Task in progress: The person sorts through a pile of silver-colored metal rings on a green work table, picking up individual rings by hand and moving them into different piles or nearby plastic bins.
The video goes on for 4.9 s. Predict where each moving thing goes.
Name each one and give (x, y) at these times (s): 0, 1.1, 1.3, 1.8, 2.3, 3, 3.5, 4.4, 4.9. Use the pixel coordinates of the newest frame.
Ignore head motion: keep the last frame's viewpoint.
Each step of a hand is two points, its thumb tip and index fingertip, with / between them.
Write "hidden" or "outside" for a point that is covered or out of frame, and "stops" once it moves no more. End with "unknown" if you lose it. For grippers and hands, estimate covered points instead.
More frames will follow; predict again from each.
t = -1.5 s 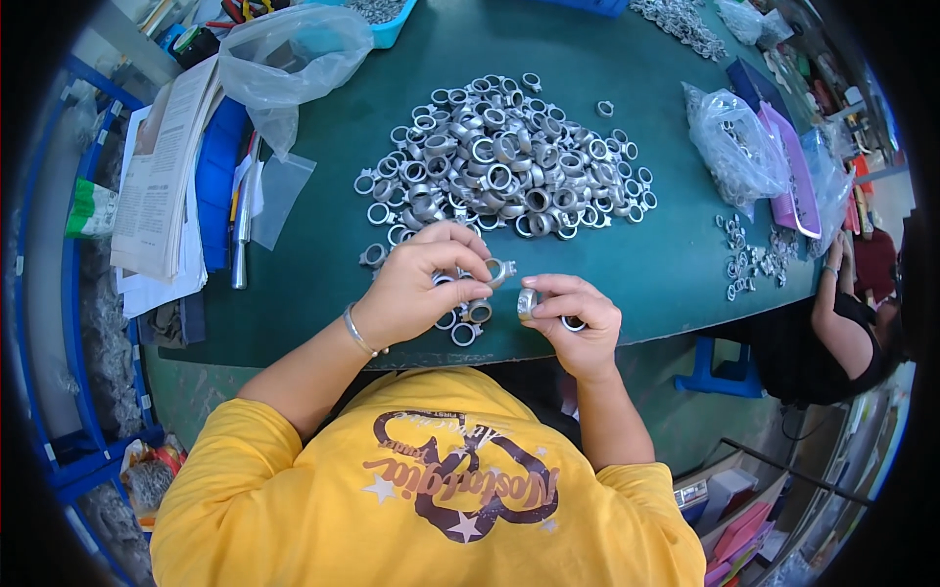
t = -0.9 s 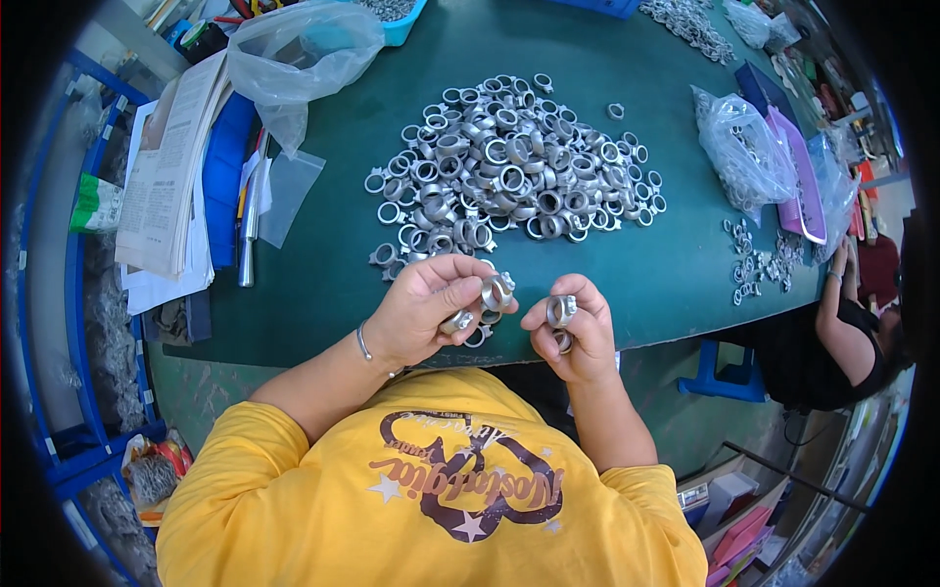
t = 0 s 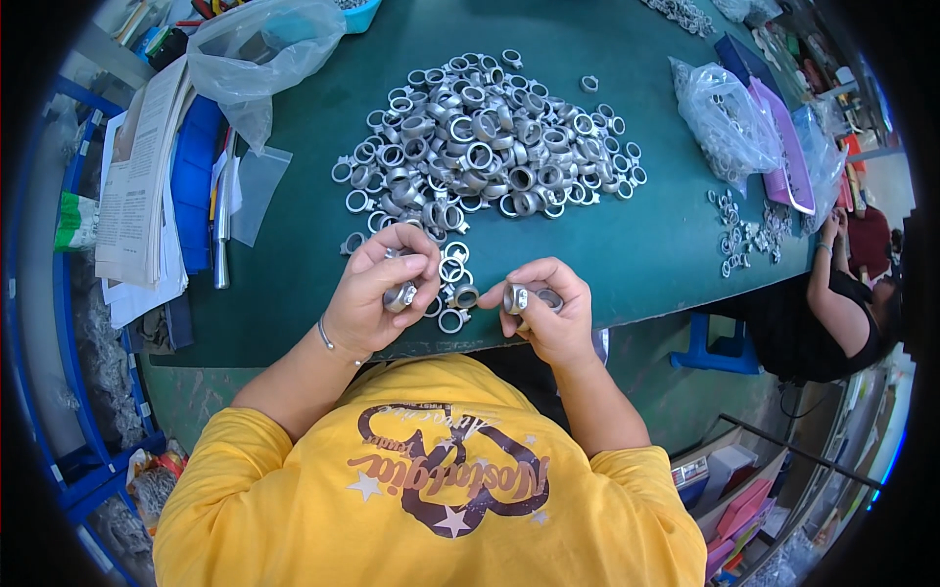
silver metal ring: (514, 298) (486, 284) (498, 294) (543, 295) (582, 341) hidden hidden hidden hidden
silver metal ring: (548, 299) (519, 292) (535, 305) (544, 331) (585, 360) hidden hidden hidden hidden
silver metal ring: (399, 295) hidden hidden hidden (435, 302) (436, 304) (442, 311) (443, 293) (443, 284)
silver metal ring: hidden hidden hidden hidden (487, 275) (514, 301) (513, 310) (515, 315) (539, 300)
left hand: (413, 258)/(426, 242) (449, 269)/(447, 257) (461, 269)/(451, 266) (443, 263)/(448, 262) (466, 273)/(488, 251) (483, 312)/(488, 302) (485, 319)/(491, 305) (466, 290)/(465, 284) (481, 299)/(481, 294)
right hand: (511, 291)/(510, 278) (489, 280)/(488, 266) (507, 283)/(506, 272) (545, 295)/(518, 274) (584, 344)/(581, 338) (504, 311)/(506, 285) (513, 310)/(520, 294) (512, 328)/(519, 318) (538, 289)/(524, 281)

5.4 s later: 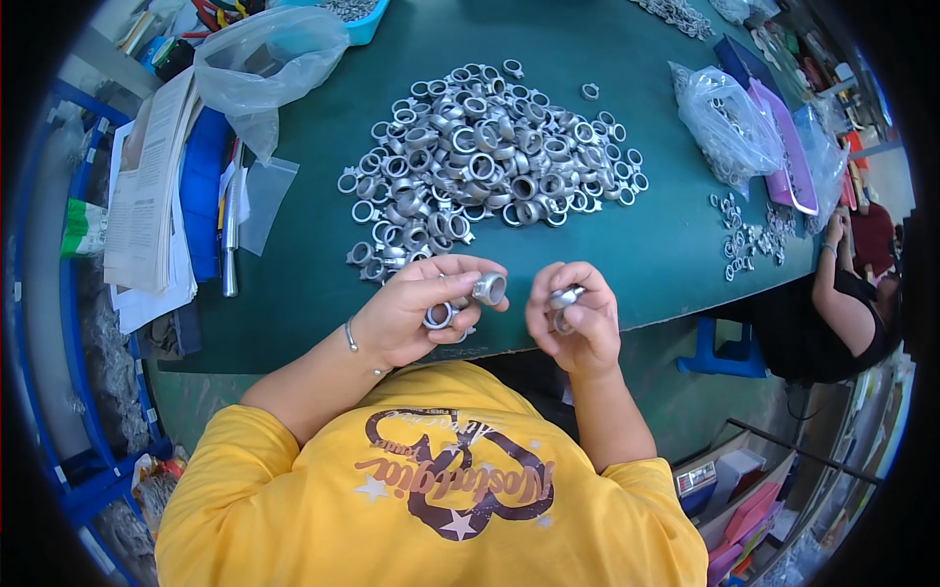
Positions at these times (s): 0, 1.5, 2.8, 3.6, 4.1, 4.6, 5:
silver metal ring: (438, 314) (396, 303) (430, 310) hidden hidden hidden hidden
silver metal ring: (564, 298) hidden (512, 315) hidden hidden hidden hidden
silver metal ring: (489, 288) (423, 296) (451, 269) hidden hidden hidden hidden
silver metal ring: hidden hidden hidden (459, 296) (458, 296) (499, 303) (503, 315)
left hand: (469, 272)/(500, 266) (442, 312)/(433, 291) (447, 274)/(458, 248) (435, 300)/(430, 284) (419, 292)/(416, 273) (426, 300)/(412, 250) (449, 289)/(450, 264)
right hand: (553, 306)/(553, 278) (461, 285)/(472, 279) (519, 269)/(482, 261) (611, 363)/(595, 366) (466, 298)/(480, 286) (507, 293)/(515, 286) (506, 307)/(512, 287)

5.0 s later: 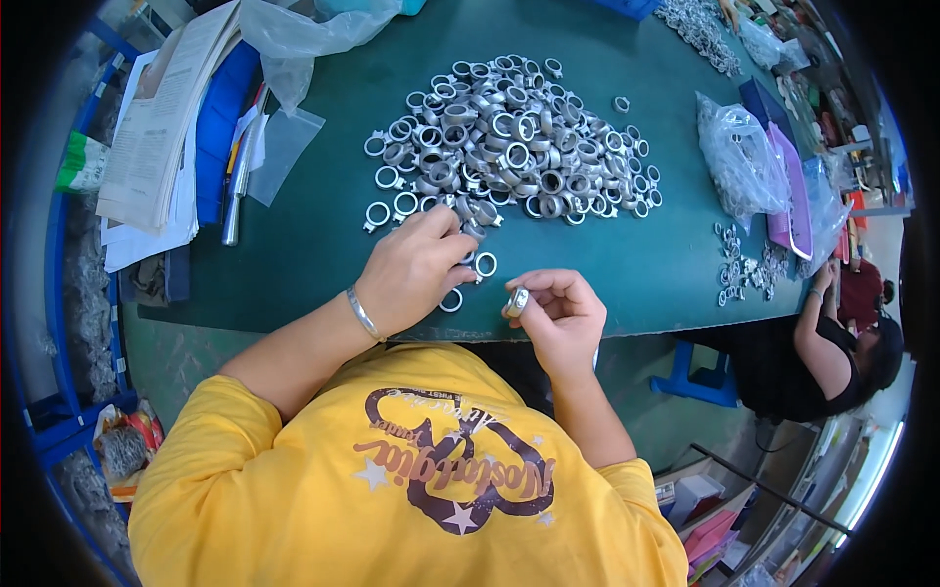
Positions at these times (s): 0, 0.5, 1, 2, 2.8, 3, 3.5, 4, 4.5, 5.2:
silver metal ring: (485, 264) (484, 259) (502, 278) (513, 289) (507, 255) (531, 278) (523, 284) (518, 294) (523, 295) (574, 380)
silver metal ring: hidden (463, 237) (465, 269) (465, 274) hidden hidden hidden hidden hidden hidden
silver metal ring: hidden hidden hidden hidden hidden (486, 221) (503, 272) (498, 288) (503, 276) hidden
left hand: (462, 270)/(469, 244) (451, 235)/(457, 218) (458, 257)/(462, 238) (467, 263)/(453, 255) (457, 218)/(462, 216) (473, 235)/(474, 225) (488, 268)/(490, 275) (489, 276)/(488, 286) (489, 291)/(493, 283) (454, 228)/(456, 210)
right hand: (518, 296)/(528, 277) (490, 286)/(492, 269) (497, 294)/(512, 269) (511, 283)/(501, 258) (509, 260)/(510, 247) (524, 272)/(514, 254) (513, 274)/(506, 256) (500, 284)/(495, 272) (516, 281)/(504, 248) (586, 368)/(574, 353)

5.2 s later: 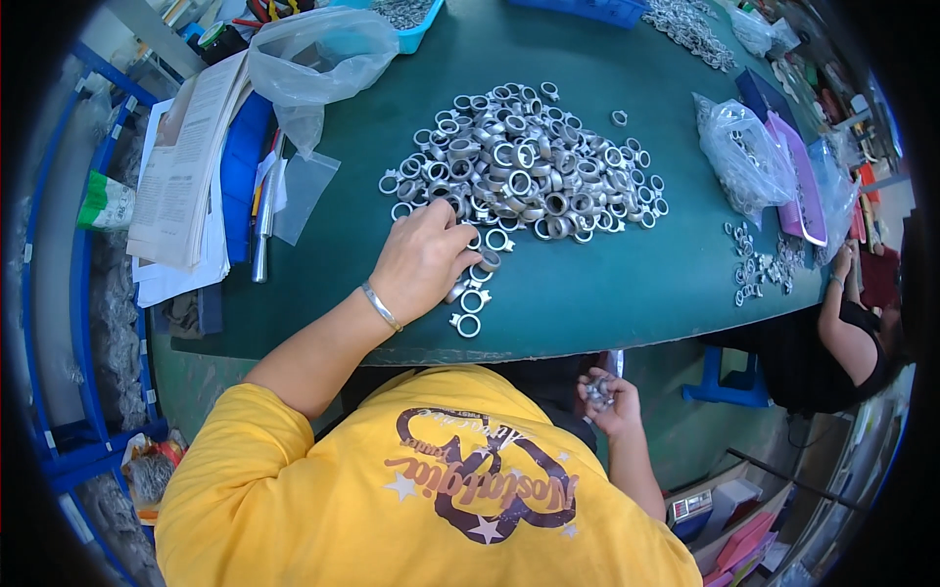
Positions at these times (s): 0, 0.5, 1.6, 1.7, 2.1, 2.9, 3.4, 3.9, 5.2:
silver metal ring: hidden (486, 255) (491, 298) (495, 300) (499, 306) hidden hidden hidden hidden
silver metal ring: hidden hidden (509, 301) (507, 303) (512, 307) (540, 305) (559, 304) hidden (548, 292)
silver metal ring: hidden hidden hidden hidden hidden (522, 258) (528, 292) (533, 296) (526, 292)
left hand: (469, 255)/(469, 238) (465, 258)/(468, 244) (483, 294)/(485, 294) (490, 296)/(486, 291) (494, 301)/(490, 293) (457, 241)/(458, 238) (489, 288)/(490, 279) (484, 288)/(491, 282) (493, 313)/(493, 301)
right hand: (611, 381)/(598, 367) (596, 331)/(600, 328) (507, 297)/(500, 286) (506, 297)/(504, 285) (510, 300)/(512, 287) (505, 265)/(524, 264) (526, 313)/(544, 288) (548, 292)/(529, 272) (524, 288)/(521, 276)

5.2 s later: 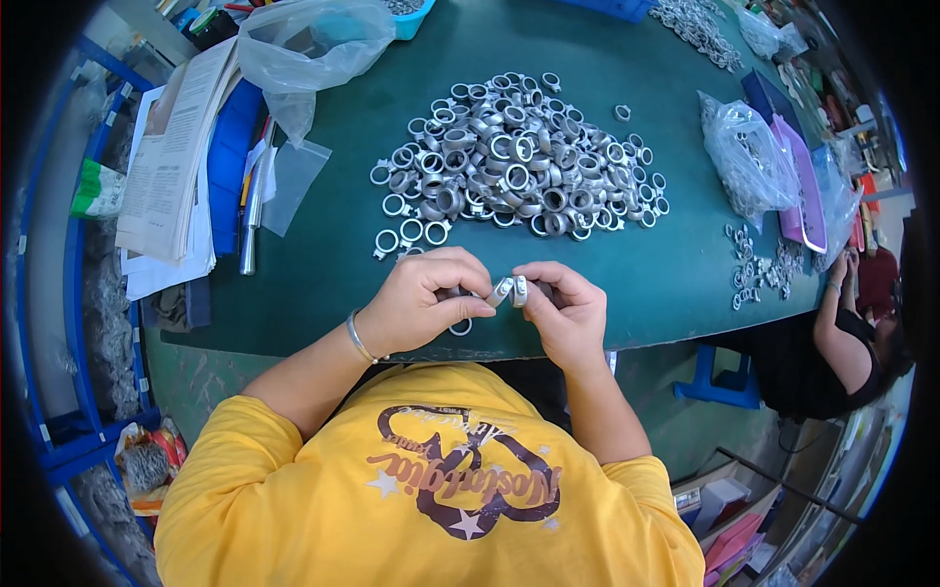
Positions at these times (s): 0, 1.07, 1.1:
right hand: (519, 286)/(516, 274) (506, 303)/(504, 287) (507, 304)/(505, 287)

